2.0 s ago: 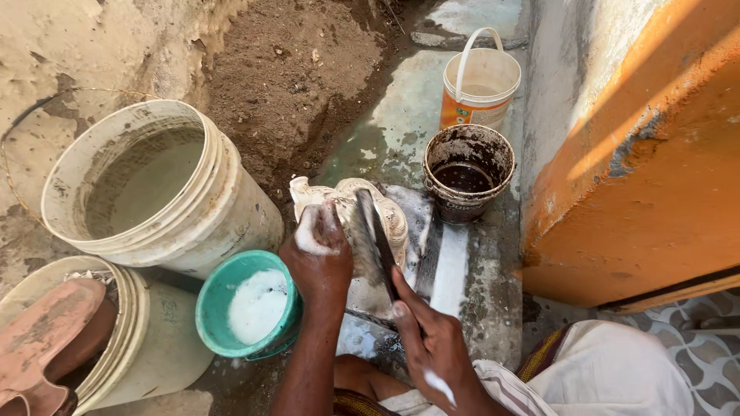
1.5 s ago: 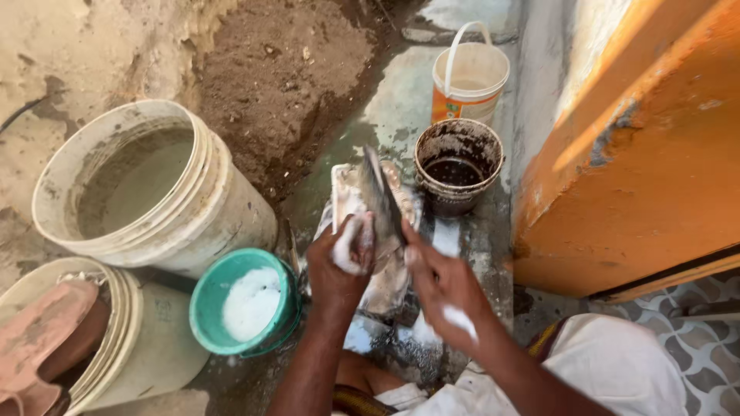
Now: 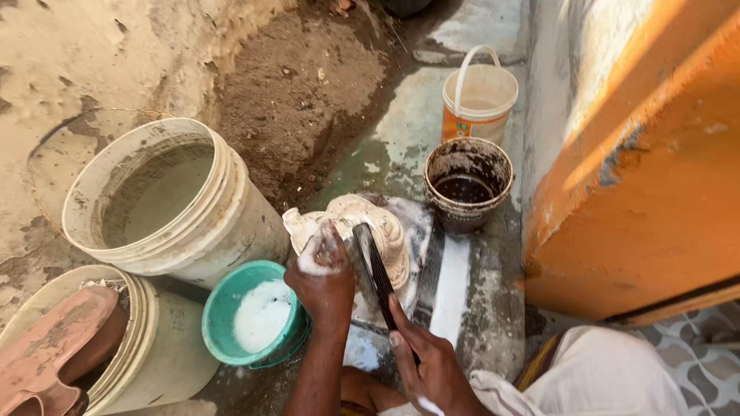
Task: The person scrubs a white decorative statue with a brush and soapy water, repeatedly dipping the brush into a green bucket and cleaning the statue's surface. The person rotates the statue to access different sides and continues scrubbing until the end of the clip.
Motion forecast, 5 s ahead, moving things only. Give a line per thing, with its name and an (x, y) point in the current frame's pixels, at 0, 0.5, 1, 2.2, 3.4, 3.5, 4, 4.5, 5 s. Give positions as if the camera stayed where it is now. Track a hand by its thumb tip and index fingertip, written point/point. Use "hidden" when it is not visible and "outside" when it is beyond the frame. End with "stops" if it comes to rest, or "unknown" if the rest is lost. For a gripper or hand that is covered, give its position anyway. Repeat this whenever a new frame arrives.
white decorative statue: (353, 239) (350, 218) (357, 220) (355, 238) (351, 247) (360, 253) (376, 253) (371, 252) (370, 242)
black-handled scrub brush: (376, 272) (415, 231) (366, 199) (376, 257) (409, 258) (446, 239) (464, 253) (445, 269) (433, 260)
left hand: (339, 220)/(328, 221) (340, 221)/(328, 206) (348, 223)/(331, 215) (329, 230)/(317, 224) (298, 249)/(301, 248) (308, 269)/(306, 261) (335, 303)/(332, 294) (368, 283)/(332, 257) (366, 291)/(328, 253)
right hand: (384, 255)/(378, 245) (443, 278)/(440, 242) (386, 275)/(386, 242) (404, 285)/(398, 247) (433, 319)/(434, 288) (459, 294)/(464, 262) (462, 302)/(482, 265) (452, 307)/(462, 279) (442, 295)/(454, 269)

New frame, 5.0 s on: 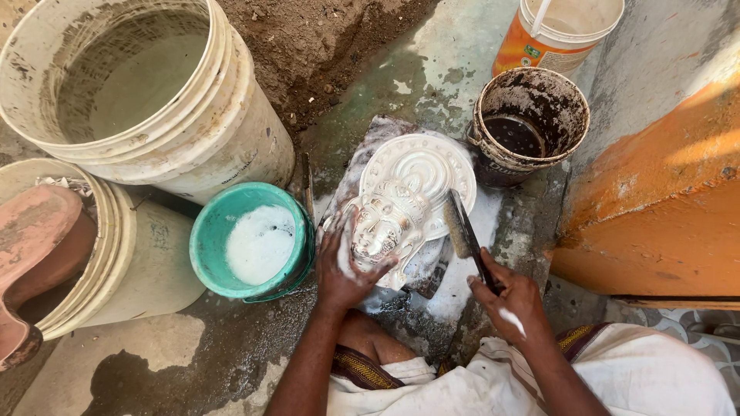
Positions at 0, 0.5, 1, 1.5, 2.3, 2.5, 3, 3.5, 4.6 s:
white decorative statue: (402, 208) (417, 202) (427, 189) (413, 193) (417, 201) (417, 201) (419, 201) (416, 203) (410, 202)
black-handled scrub brush: (469, 240) (521, 193) (270, 224) (303, 211) (445, 200) (444, 201) (450, 205) (475, 189) (494, 193)
left hand: (390, 263)/(351, 211) (418, 270)/(356, 212) (415, 261)/(361, 220) (414, 263)/(365, 218) (411, 276)/(365, 210) (412, 275)/(362, 209) (443, 250)/(381, 205) (420, 251)/(377, 191) (417, 238)/(380, 172)
right hand: (475, 282)/(490, 254) (526, 257)/(539, 214) (299, 232)/(304, 226) (355, 220)/(341, 209) (471, 234)/(466, 203) (469, 240)/(465, 205) (471, 250)/(471, 213) (496, 237)/(496, 200) (503, 241)/(515, 202)

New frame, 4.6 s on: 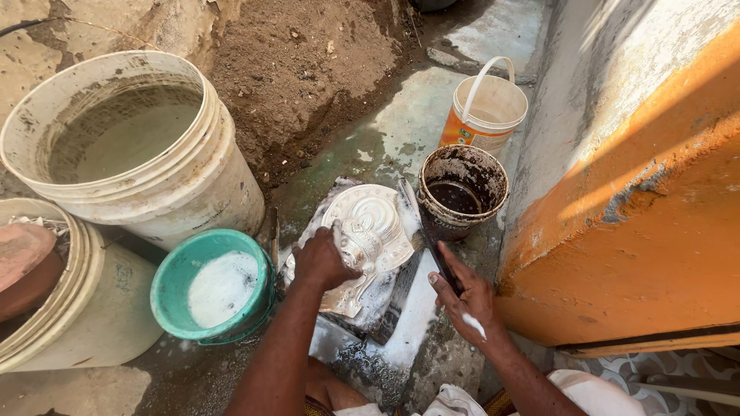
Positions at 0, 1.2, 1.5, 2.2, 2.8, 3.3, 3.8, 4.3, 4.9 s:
white decorative statue: (358, 243) (345, 227) (343, 226) (342, 235) (343, 234) (349, 244) (337, 227) (336, 234) (336, 234)
black-handled scrub brush: (424, 235) (355, 190) (365, 194) (393, 183) (407, 204) (464, 276) (429, 256) (427, 238) (414, 211)
left hand: (364, 274)/(334, 217) (380, 245)/(347, 212) (380, 248)/(344, 212) (377, 253)/(349, 214) (378, 251)/(352, 213) (360, 276)/(364, 211) (390, 257)/(387, 198) (379, 267)/(391, 213) (381, 270)/(394, 220)
right hand: (431, 273)/(442, 243) (391, 233)/(388, 212) (397, 223)/(395, 211) (396, 228)/(401, 216) (413, 243)/(421, 224) (471, 306)/(484, 285) (433, 285)/(442, 269) (424, 277)/(430, 260) (427, 253)/(434, 235)

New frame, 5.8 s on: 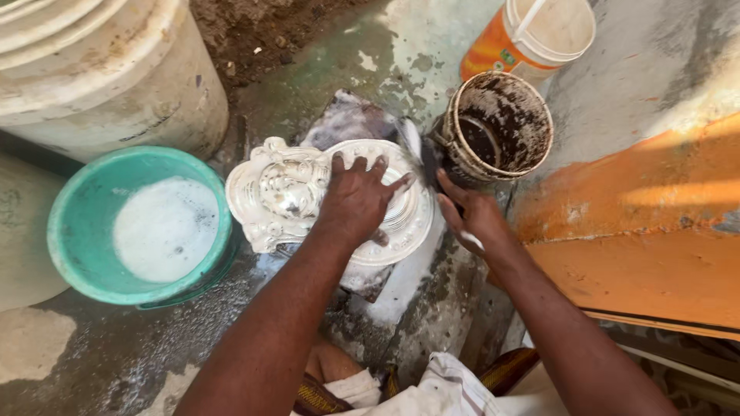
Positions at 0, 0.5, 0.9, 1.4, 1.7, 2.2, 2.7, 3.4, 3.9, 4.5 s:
white decorative statue: (331, 199) (338, 208) (346, 217) (369, 208) (375, 219) (377, 211) (377, 211) (358, 206) (359, 188) (359, 188)
black-handled scrub brush: (425, 162) (459, 234) (483, 285) (491, 270) (507, 267) (218, 221) (180, 245) (450, 259) (430, 269) (440, 245)
left hand: (383, 252)/(410, 185) (384, 255)/(417, 181) (374, 259)/(411, 182) (374, 225)/(413, 235) (336, 240)/(371, 215) (164, 271)/(90, 245) (159, 278)/(79, 243) (403, 219)/(380, 167) (408, 209)/(394, 167) (406, 208)/(390, 169)
right hand: (455, 220)/(455, 194) (466, 264)/(468, 251) (495, 307)/(505, 288) (494, 313)/(508, 279) (511, 313)/(524, 280) (274, 270)/(272, 225) (203, 266)/(199, 244) (449, 296)/(461, 272) (416, 291)/(431, 279) (432, 273)/(444, 256)

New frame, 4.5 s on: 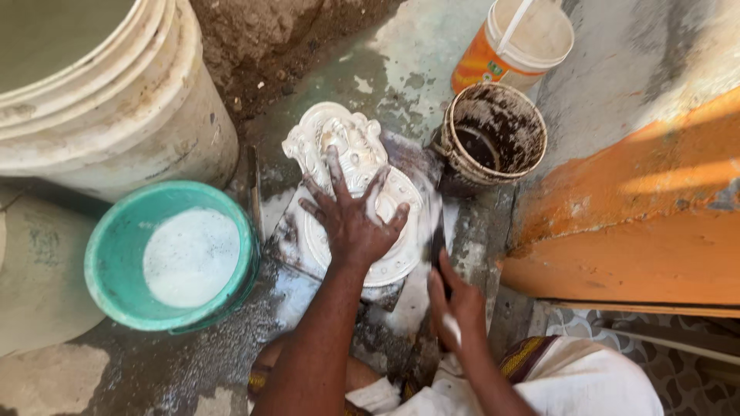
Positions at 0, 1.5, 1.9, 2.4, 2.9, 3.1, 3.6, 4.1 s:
white decorative statue: (353, 194) (351, 188) (347, 193) (348, 190) (341, 189) (351, 197) (343, 185) (339, 183)
black-handled scrub brush: (438, 239) (410, 170) (413, 182) (425, 197) (401, 194) (418, 223) (419, 225) (418, 231)
left hand: (400, 208)/(380, 172) (398, 214)/(379, 177) (405, 211)/(383, 170) (395, 208)/(374, 170) (375, 197)/(375, 171) (370, 195)/(370, 168) (373, 186)/(371, 163) (372, 187)/(373, 160)
right hand: (433, 267)/(443, 249) (437, 212)/(432, 190) (444, 220)/(438, 197) (440, 233)/(442, 214) (420, 231)/(423, 209) (423, 241)/(423, 218) (419, 243)/(420, 216) (423, 250)/(422, 221)

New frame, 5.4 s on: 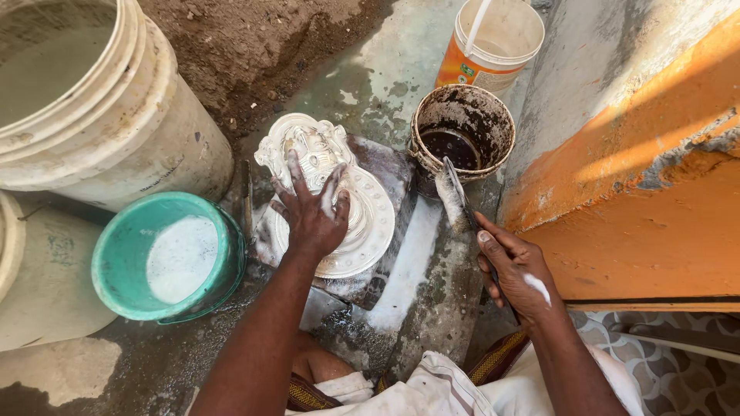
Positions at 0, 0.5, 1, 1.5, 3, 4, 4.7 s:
white decorative statue: (324, 196) (327, 187) (326, 217) (328, 231) (328, 233) (325, 235) (348, 219)
black-handled scrub brush: (464, 205) (469, 197) (462, 211) (455, 214) (409, 240) (402, 240) (183, 247)
left hand: (347, 199)/(344, 170) (301, 219)/(362, 191) (328, 258)/(361, 184) (367, 198)/(308, 148) (279, 279)/(281, 268) (304, 299)/(293, 289) (329, 271)/(338, 282)
right hand: (478, 238)/(474, 218) (482, 237)/(478, 211) (478, 248)/(476, 223) (455, 251)/(470, 217) (417, 263)/(425, 242) (400, 266)/(411, 234) (216, 269)/(207, 251)

